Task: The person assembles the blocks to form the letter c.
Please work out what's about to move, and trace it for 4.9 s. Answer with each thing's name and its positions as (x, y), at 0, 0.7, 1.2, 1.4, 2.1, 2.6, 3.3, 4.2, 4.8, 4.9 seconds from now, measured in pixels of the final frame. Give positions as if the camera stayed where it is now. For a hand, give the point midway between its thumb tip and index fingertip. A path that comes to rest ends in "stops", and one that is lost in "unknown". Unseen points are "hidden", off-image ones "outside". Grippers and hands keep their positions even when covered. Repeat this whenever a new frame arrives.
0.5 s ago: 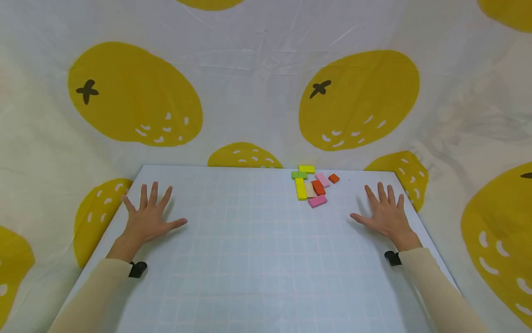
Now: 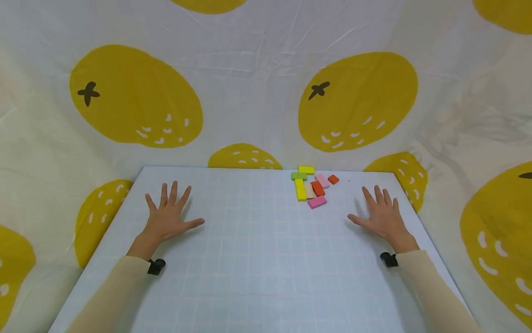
left hand: (192, 206) (222, 205) (248, 202) (257, 200) (285, 196) (296, 197) (301, 194) stops
right hand: (358, 204) (350, 201) stops

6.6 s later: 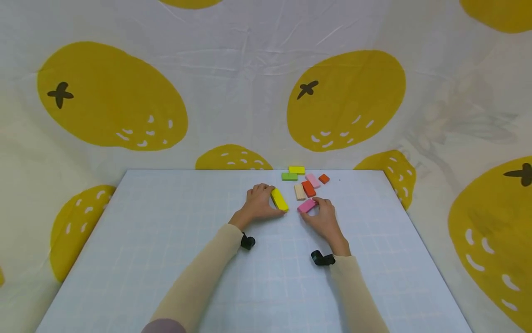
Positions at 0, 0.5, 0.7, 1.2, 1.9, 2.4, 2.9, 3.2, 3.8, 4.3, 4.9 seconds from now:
long yellow block: (279, 200) (269, 202) (264, 206) (255, 209) (244, 219) (236, 223) stops
bright pink block: (308, 205) (297, 208) (292, 210) (287, 213) (278, 219) (274, 221) (271, 219) (269, 223) (265, 229) (256, 240) (248, 246)
left hand: (279, 201) (268, 204) (263, 207) (254, 210) (243, 221) (235, 224) stops
right hand: (307, 207) (296, 209) (291, 211) (285, 215) (278, 222) (273, 224) (270, 220) (270, 222) (265, 233) (255, 243) (247, 250)

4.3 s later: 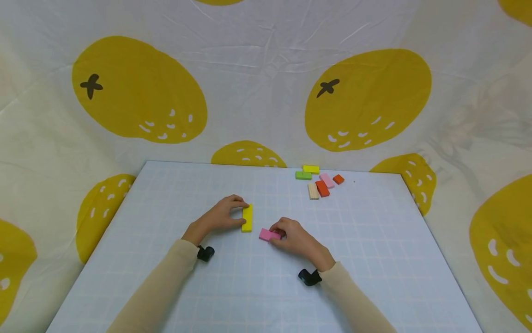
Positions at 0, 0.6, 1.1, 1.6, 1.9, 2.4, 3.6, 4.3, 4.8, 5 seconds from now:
bright pink block: (269, 236) (262, 241) (258, 243) (256, 244) (255, 243) stops
right hand: (268, 239) (260, 245) (257, 249) (256, 250) (255, 250) (252, 249) (249, 250) (249, 250) (259, 240) (273, 225)

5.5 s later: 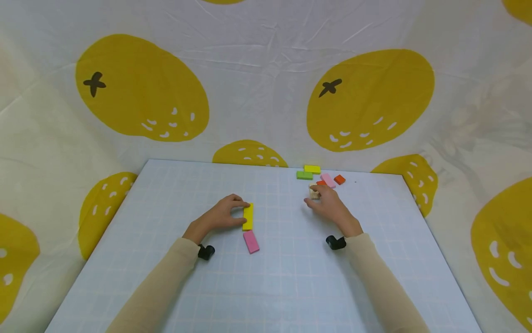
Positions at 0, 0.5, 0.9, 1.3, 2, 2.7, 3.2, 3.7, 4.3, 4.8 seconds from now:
beige wooden block: (313, 192) (312, 190) (305, 191) (305, 190) (296, 189) (283, 189) (275, 189) (266, 192) (261, 195) (260, 195)
right hand: (307, 196) (307, 194) (302, 193) (304, 192) (297, 190) (283, 189) (275, 189) (265, 193) (260, 195) (258, 195)

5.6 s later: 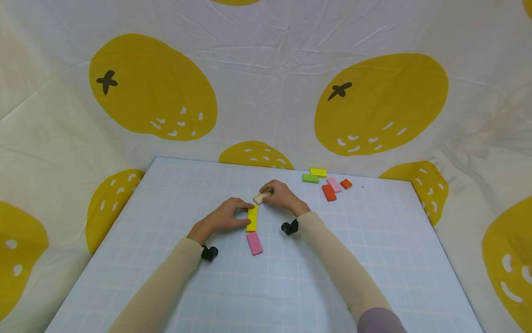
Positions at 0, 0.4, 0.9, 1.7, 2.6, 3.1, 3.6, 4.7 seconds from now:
right hand: (260, 197) (258, 197) (257, 197) (256, 197) (268, 186) (289, 179) (302, 180) (303, 182)

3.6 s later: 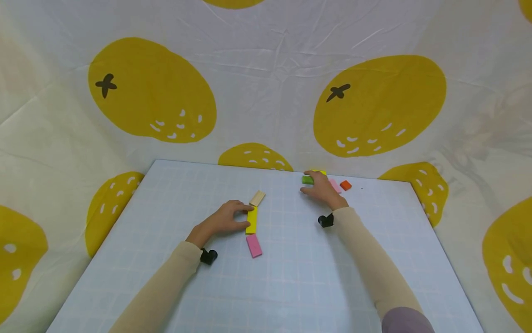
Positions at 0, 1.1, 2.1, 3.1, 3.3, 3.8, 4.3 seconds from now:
green block: (308, 179) (306, 182) (300, 185) (291, 186) (292, 186) (286, 188) (280, 190)
right hand: (302, 182) (303, 184) (298, 186) (289, 188) (288, 187) (283, 189) (278, 190)

